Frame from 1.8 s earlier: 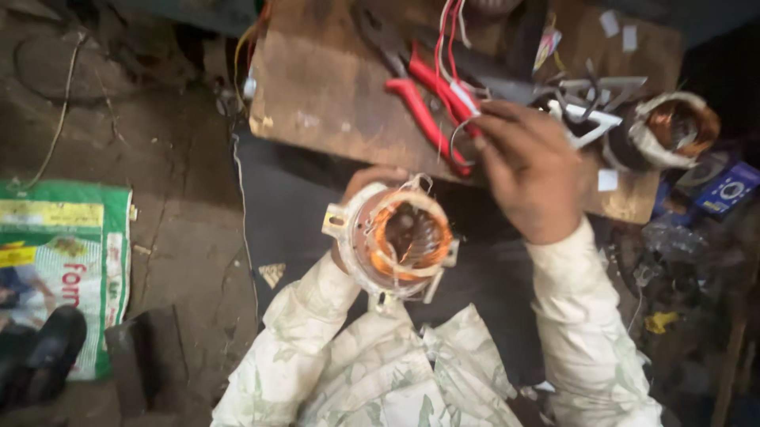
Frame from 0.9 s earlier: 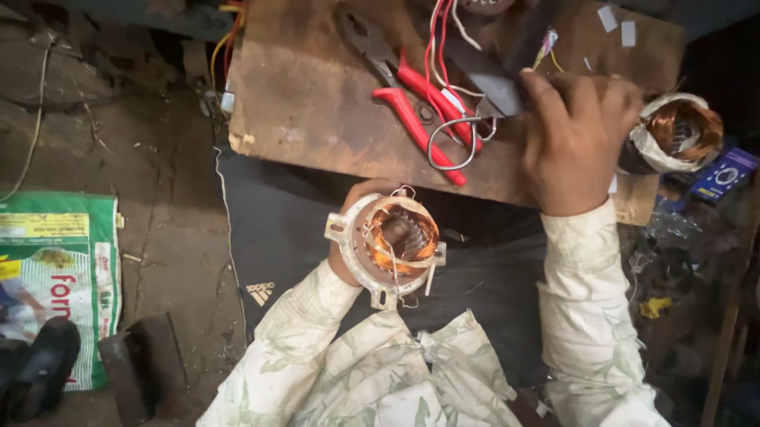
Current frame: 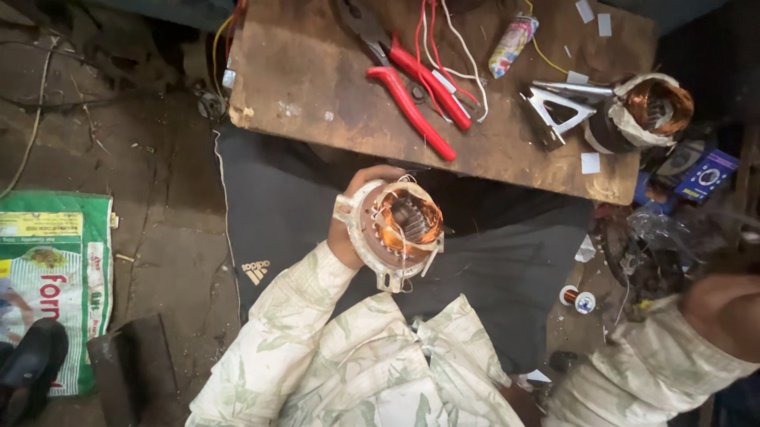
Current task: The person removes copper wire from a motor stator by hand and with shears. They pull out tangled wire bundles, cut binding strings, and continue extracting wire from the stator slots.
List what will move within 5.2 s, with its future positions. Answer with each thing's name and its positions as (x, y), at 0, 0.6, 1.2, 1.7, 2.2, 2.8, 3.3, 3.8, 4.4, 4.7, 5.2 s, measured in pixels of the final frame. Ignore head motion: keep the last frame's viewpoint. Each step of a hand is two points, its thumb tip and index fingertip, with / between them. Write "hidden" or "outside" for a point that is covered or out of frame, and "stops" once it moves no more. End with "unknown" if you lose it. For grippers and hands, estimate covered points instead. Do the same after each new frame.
motor stator with copper windings and pale metal flange: (395, 229) (397, 230) (406, 236) (405, 231) (404, 231) (412, 236) (417, 236) (418, 251) (420, 280) (331, 263) (255, 251)
large dark metal shears: (543, 169) (591, 272) (567, 277) (563, 281) (560, 292) (574, 273) (578, 265) (632, 258) (655, 262) (527, 254) (429, 248)
left hand: (400, 210)/(396, 179) (403, 214)/(396, 176) (415, 229)/(400, 185) (415, 228)/(400, 183) (413, 228)/(399, 185) (418, 238)/(412, 189) (423, 240)/(418, 188) (424, 248)/(414, 195) (402, 268)/(410, 270) (317, 265)/(319, 252) (234, 253)/(223, 233)
right hand: (736, 222)/(739, 212) (565, 266)/(558, 258) (531, 258)/(530, 243) (523, 262)/(528, 241) (513, 272)/(517, 248) (522, 265)/(536, 257) (528, 259)/(530, 237) (602, 254)/(593, 229) (680, 268)/(675, 256) (540, 247)/(541, 232) (405, 254)/(407, 236)

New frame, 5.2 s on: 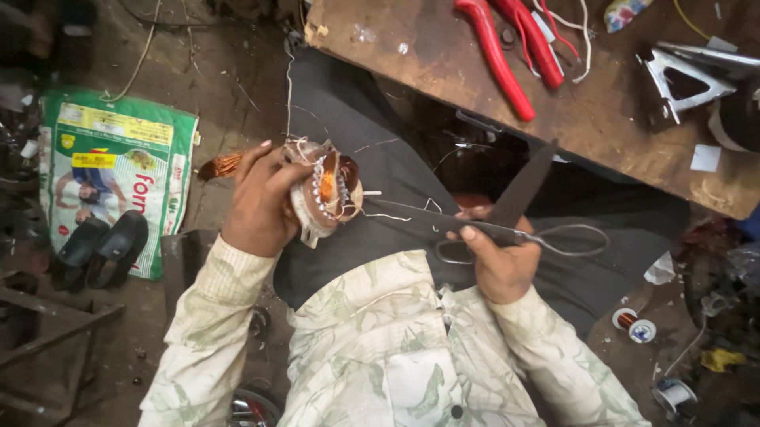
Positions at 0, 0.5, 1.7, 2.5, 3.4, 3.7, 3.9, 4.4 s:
large dark metal shears: (499, 231) (503, 228) (477, 244) (483, 248) (493, 226) (481, 231) (467, 250) (468, 240)
left hand: (303, 188)/(299, 163) (306, 181)/(312, 143) (316, 188)/(336, 173) (314, 184)/(332, 175) (309, 187)/(312, 171) (313, 189)/(318, 171) stops
right hand: (469, 233)/(476, 214) (475, 228)/(484, 208) (434, 231)/(437, 218) (431, 237)/(438, 220) (442, 230)/(438, 214) (434, 226)/(437, 211) (425, 238)/(428, 220) (435, 233)/(441, 215)

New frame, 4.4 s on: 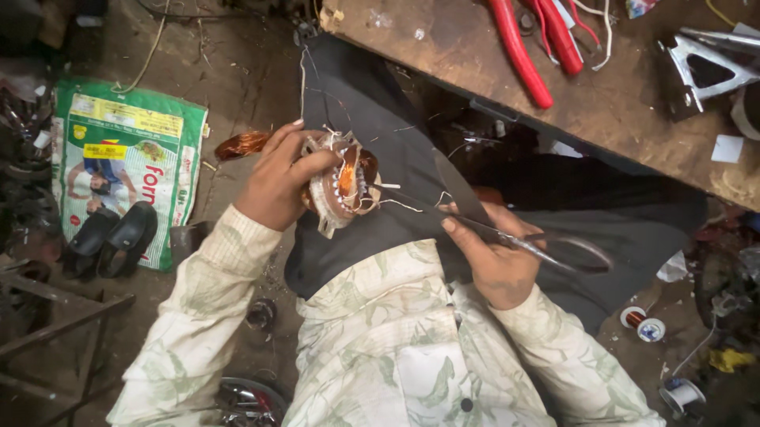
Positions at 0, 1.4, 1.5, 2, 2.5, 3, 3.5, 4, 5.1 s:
motor stator with copper windings and pale metal flange: (342, 181) (337, 178) (338, 185) (336, 183) (336, 183) (325, 176) (321, 185) (329, 183) (321, 173)
large dark metal shears: (484, 231) (499, 209) (502, 191) (498, 199) (621, 221) (510, 256) hidden hidden (520, 271)
small white insulation strip: hidden hidden hidden hidden hidden hidden hidden (405, 124) (451, 19)
left hand: (329, 179)/(334, 155) (324, 171)/(323, 150) (324, 172)/(323, 151) (320, 176)/(321, 157) (320, 175)/(317, 155) (314, 161)/(300, 130) (320, 173)/(317, 145) (320, 180)/(317, 147) (320, 177)/(321, 126)
right hand: (450, 224)/(456, 206) (452, 213)/(446, 200) (450, 203)/(451, 186) (444, 208)/(440, 191) (546, 242)/(567, 206) (509, 264)/(512, 234) (346, 195)/(348, 183) (430, 122)/(431, 109) (522, 291)/(537, 252)

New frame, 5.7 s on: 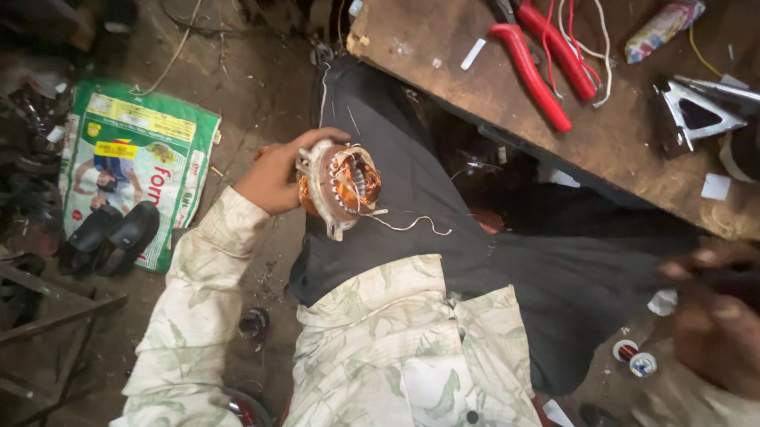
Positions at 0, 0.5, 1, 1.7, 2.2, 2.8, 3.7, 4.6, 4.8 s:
large dark metal shears: (712, 282) (541, 220) (480, 206) (479, 224) (472, 230) (468, 187) (446, 203) (437, 208) (524, 257)
left hand: (337, 189)/(345, 139) (335, 186)/(341, 142) (340, 176)/(344, 142) (340, 177)/(344, 143) (338, 175)/(343, 143) (338, 175)/(342, 143) (331, 182)/(336, 154) (336, 187)/(344, 153) (338, 185)/(346, 152)
right hand: (704, 285)/(729, 252) (490, 220)/(511, 204) (444, 205)/(467, 192) (444, 219)/(468, 208) (437, 227)/(465, 212) (473, 194)/(444, 186) (454, 236)/(428, 210) (441, 225)/(425, 212) (528, 270)/(511, 242)

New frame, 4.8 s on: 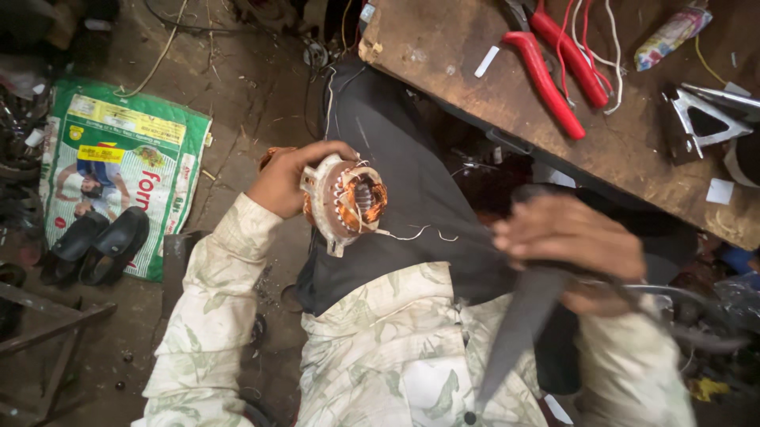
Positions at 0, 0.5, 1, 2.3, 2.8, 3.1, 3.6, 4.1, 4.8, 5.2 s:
motor stator with copper windings and pale metal flange: (347, 199) (344, 194) (348, 192) (349, 207) (353, 213) (354, 212) (356, 208) (360, 203) stops
large dark metal shears: (549, 267) (535, 309) hidden hidden (551, 307) stops
left hand: (343, 191)/(351, 158) (342, 188)/(349, 152) (350, 197)/(359, 145) (348, 203)/(346, 151) (356, 204)/(354, 159) (357, 203)/(356, 156) (361, 204)/(358, 151) (365, 199)/(361, 144) (363, 202)/(358, 148) (364, 195)/(364, 148)
right hand: (541, 276)/(523, 249) (524, 313)/(551, 288) (382, 205)/(384, 195) (421, 169)/(429, 158) (387, 205)/(396, 205) (383, 212)/(389, 205) (381, 206)/(383, 190) (384, 204)/(386, 190) (390, 207)/(398, 186) (389, 207)/(389, 190)

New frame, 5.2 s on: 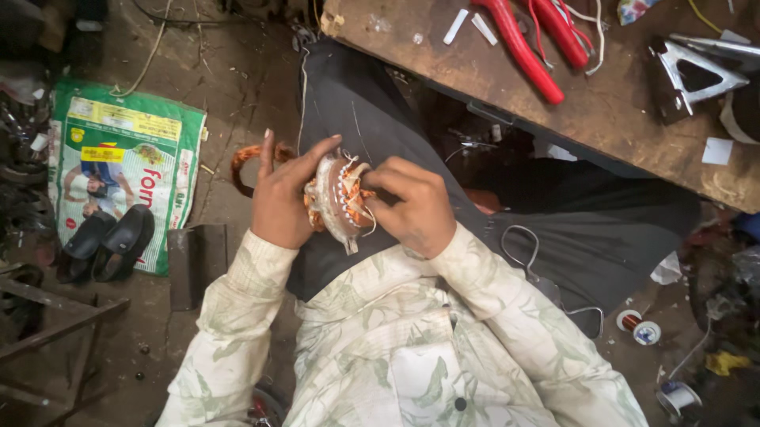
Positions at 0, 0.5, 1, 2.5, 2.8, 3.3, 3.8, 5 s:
motor stator with copper windings and pale metal flange: (340, 198) (339, 198) (378, 188) (393, 195) (373, 197) (349, 227) (348, 228) (337, 220)
left hand: (343, 187)/(337, 139) (323, 175)/(300, 119) (350, 209)/(313, 143) (352, 203)/(343, 189) (337, 250)/(320, 226) (349, 256)/(328, 224) (346, 260)/(328, 225) (315, 263)/(306, 204)
right hand: (366, 198)/(364, 181) (367, 208)/(362, 189) (384, 218)/(402, 163) (422, 220)/(429, 170) (378, 241)/(404, 180) (426, 266)/(417, 244) (373, 246)/(388, 233) (387, 277)/(391, 263)

